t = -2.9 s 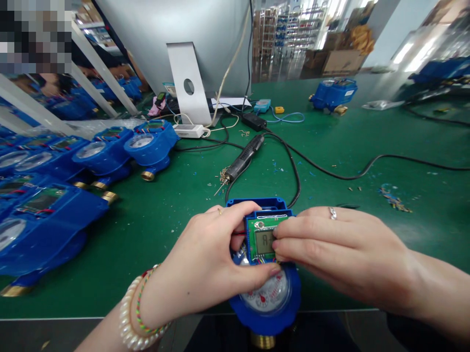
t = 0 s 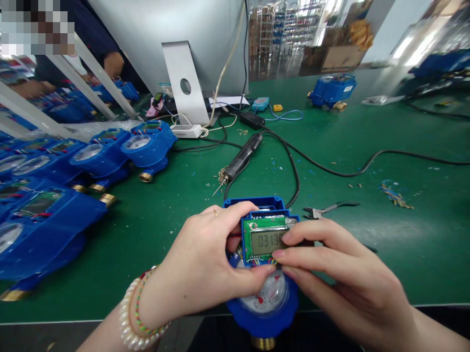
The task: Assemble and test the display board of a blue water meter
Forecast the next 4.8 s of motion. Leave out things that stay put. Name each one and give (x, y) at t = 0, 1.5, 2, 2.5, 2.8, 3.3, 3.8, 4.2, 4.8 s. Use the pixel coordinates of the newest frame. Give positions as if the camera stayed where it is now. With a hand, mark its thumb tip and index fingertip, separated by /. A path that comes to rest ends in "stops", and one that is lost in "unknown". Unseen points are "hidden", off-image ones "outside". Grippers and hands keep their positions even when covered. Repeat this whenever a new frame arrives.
right hand: (304, 257)/(280, 260) (279, 250)/(281, 206) (282, 250)/(280, 204) (276, 253)/(280, 205) (277, 262)/(280, 205) (283, 259)/(281, 207) (284, 259)/(277, 205) (286, 259)/(274, 208) (280, 258)/(277, 208)

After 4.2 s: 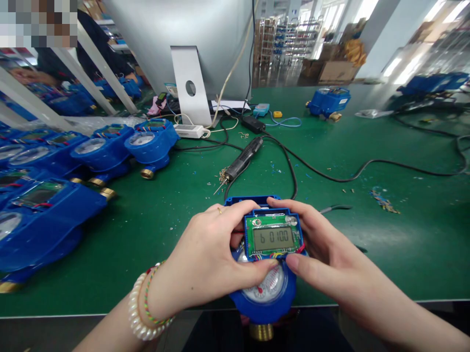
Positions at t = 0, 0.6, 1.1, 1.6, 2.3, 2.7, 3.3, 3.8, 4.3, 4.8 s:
LCD display board in blue tray: (273, 235) (273, 234) (273, 233) (274, 233) (274, 233) (274, 234) (273, 233) (272, 211) (272, 211) (268, 208)
left hand: (268, 259)/(266, 211) (267, 258)/(263, 210) (266, 256)/(263, 210) (265, 255)/(261, 209) (269, 259)/(265, 208) (267, 257)/(263, 208) (267, 257)/(263, 208) (267, 240)/(257, 193) (272, 242)/(257, 194) (262, 231)/(249, 180)
right hand: (287, 249)/(276, 205) (282, 249)/(278, 205) (279, 248)/(279, 207) (297, 251)/(289, 231) (298, 252)/(274, 258) (296, 253)/(277, 249) (299, 248)/(294, 211) (268, 234)/(263, 184) (259, 219)/(254, 182) (256, 213)/(255, 189)

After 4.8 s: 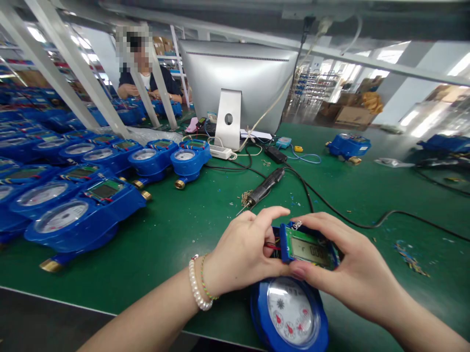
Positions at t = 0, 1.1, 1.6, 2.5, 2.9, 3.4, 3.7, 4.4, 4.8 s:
LCD display board in blue tray: (309, 248) (301, 247) (297, 245) (300, 244) (307, 245) (306, 245) (297, 239) (285, 239) (290, 239)
left hand: (296, 268)/(287, 216) (285, 257)/(268, 245) (283, 254)/(277, 253) (263, 252)/(266, 252) (258, 260)/(265, 259) (265, 261)/(271, 253) (264, 255)/(266, 257) (259, 247)/(260, 252) (263, 238)/(268, 233)
right hand: (298, 251)/(296, 227) (290, 253)/(297, 224) (292, 256)/(298, 226) (289, 252)/(301, 223) (296, 255)/(306, 224) (294, 251)/(304, 221) (288, 244)/(295, 220) (274, 245)/(280, 224) (278, 244)/(283, 223)

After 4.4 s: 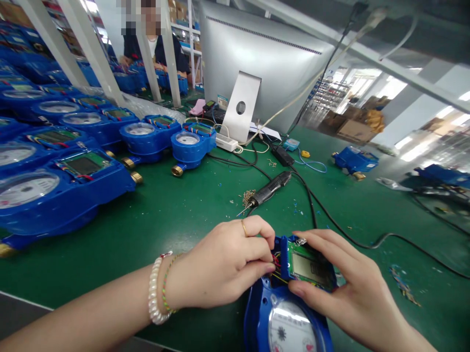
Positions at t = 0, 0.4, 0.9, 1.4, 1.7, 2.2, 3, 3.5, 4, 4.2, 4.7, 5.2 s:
left hand: (272, 267)/(271, 272) (278, 256)/(283, 251) (283, 272)/(271, 269) (267, 253)/(266, 248) (272, 259)/(270, 259) (277, 261)/(274, 267) (280, 272)/(278, 280) (275, 273)/(282, 280) (269, 266)/(282, 260) (267, 263)/(273, 263) (269, 267)/(264, 266) (267, 261)/(266, 258)
right hand: (297, 273)/(298, 242) (305, 274)/(303, 242) (300, 272)/(300, 240) (293, 273)/(295, 240) (299, 279)/(300, 243) (305, 282)/(304, 247) (296, 273)/(297, 244) (298, 272)/(298, 244) (299, 269)/(296, 242) (298, 268)/(294, 243) (297, 271)/(296, 243) (292, 271)/(294, 238)

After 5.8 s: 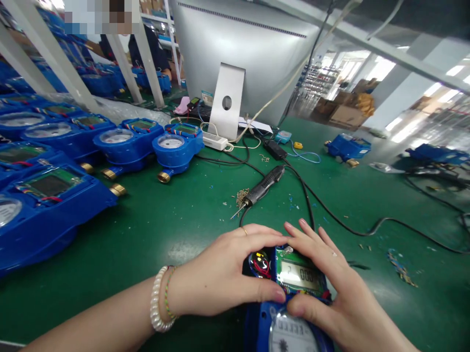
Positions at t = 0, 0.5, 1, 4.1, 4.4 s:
left hand: (290, 309)/(292, 244) (281, 285)/(290, 245) (272, 284)/(285, 245) (294, 292)/(287, 248) (290, 290)/(290, 249)
right hand: (295, 298)/(287, 240) (363, 253)/(322, 239) (338, 294)/(314, 248) unknown

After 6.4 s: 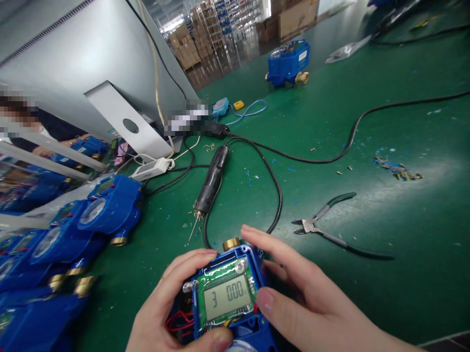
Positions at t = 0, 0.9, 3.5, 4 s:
left hand: (229, 317)/(210, 262) (224, 318)/(211, 261) (223, 319)/(206, 264) (243, 321)/(221, 241)
right hand: (275, 290)/(248, 238) (242, 304)/(227, 245) (251, 276)/(251, 259) (283, 289)/(265, 303)

